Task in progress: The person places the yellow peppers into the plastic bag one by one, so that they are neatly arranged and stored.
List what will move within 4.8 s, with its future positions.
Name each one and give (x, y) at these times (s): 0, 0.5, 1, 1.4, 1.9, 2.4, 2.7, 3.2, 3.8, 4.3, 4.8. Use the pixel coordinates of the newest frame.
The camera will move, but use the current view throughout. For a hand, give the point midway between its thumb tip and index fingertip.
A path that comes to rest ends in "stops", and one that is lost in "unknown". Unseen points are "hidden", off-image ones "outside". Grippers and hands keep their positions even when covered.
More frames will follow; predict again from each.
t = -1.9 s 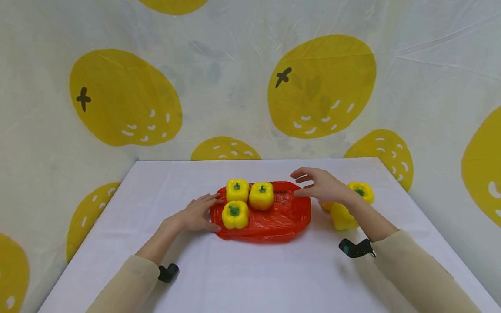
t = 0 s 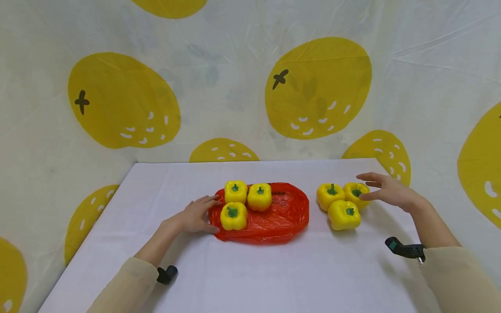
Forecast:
yellow bell pepper: (357, 195) (357, 195) (357, 194) (357, 194) (362, 190) (366, 180) (360, 175) (341, 171) (312, 180) (293, 194) (281, 205)
right hand: (363, 188) (361, 193) (364, 195) (364, 195) (370, 189) (376, 179) (369, 174) (350, 171) (319, 181) (300, 195) (290, 204)

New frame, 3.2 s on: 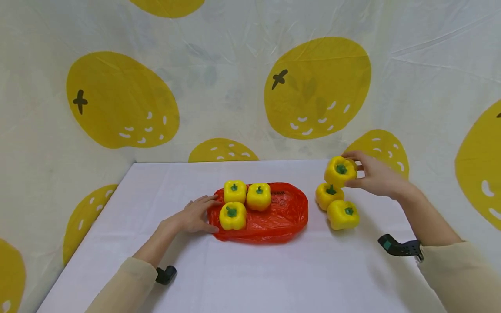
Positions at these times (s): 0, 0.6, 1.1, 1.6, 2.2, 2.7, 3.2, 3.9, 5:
yellow bell pepper: (341, 171) (311, 180) (292, 194) (280, 205) (270, 213) (265, 215) (262, 216) stops
right hand: (349, 171) (318, 181) (299, 195) (289, 204) (278, 214) (273, 215) (270, 215) (273, 214) (324, 194)

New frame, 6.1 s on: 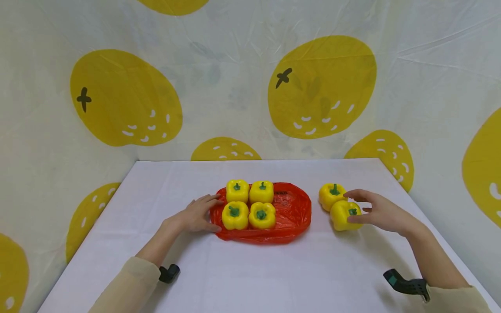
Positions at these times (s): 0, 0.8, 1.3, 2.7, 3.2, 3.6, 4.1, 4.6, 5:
yellow bell pepper: (345, 216) (346, 215) (347, 215) (320, 191) (305, 191) (294, 192) (289, 193) stops
right hand: (351, 208) (352, 214) (353, 213) (327, 188) (312, 189) (300, 190) (296, 190) (292, 191) (300, 191)

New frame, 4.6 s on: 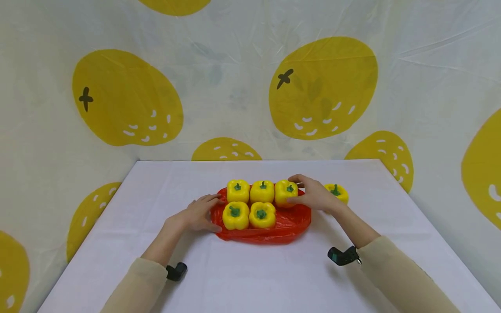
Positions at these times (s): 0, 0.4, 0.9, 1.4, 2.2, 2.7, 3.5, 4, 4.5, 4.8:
yellow bell pepper: (337, 194) (337, 194) (337, 194) (337, 194) (333, 199) (334, 198) (333, 193) (329, 189) (320, 189) (314, 190)
right hand: (293, 191) (300, 191) (323, 183) (336, 187) (338, 195) (339, 194) (339, 190) (336, 187) (329, 187) (323, 189)

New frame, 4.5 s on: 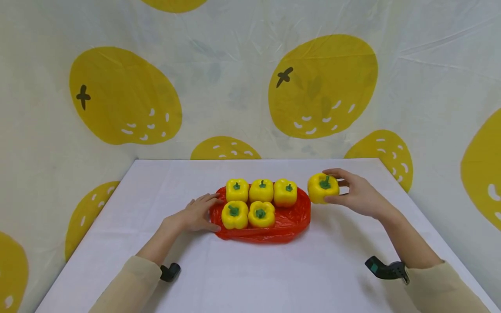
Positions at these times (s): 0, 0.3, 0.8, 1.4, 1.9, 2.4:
yellow bell pepper: (323, 189) (316, 190) (307, 196) (298, 206) (293, 211) (290, 214)
right hand: (329, 186) (323, 188) (315, 193) (306, 205) (300, 211) (296, 214)

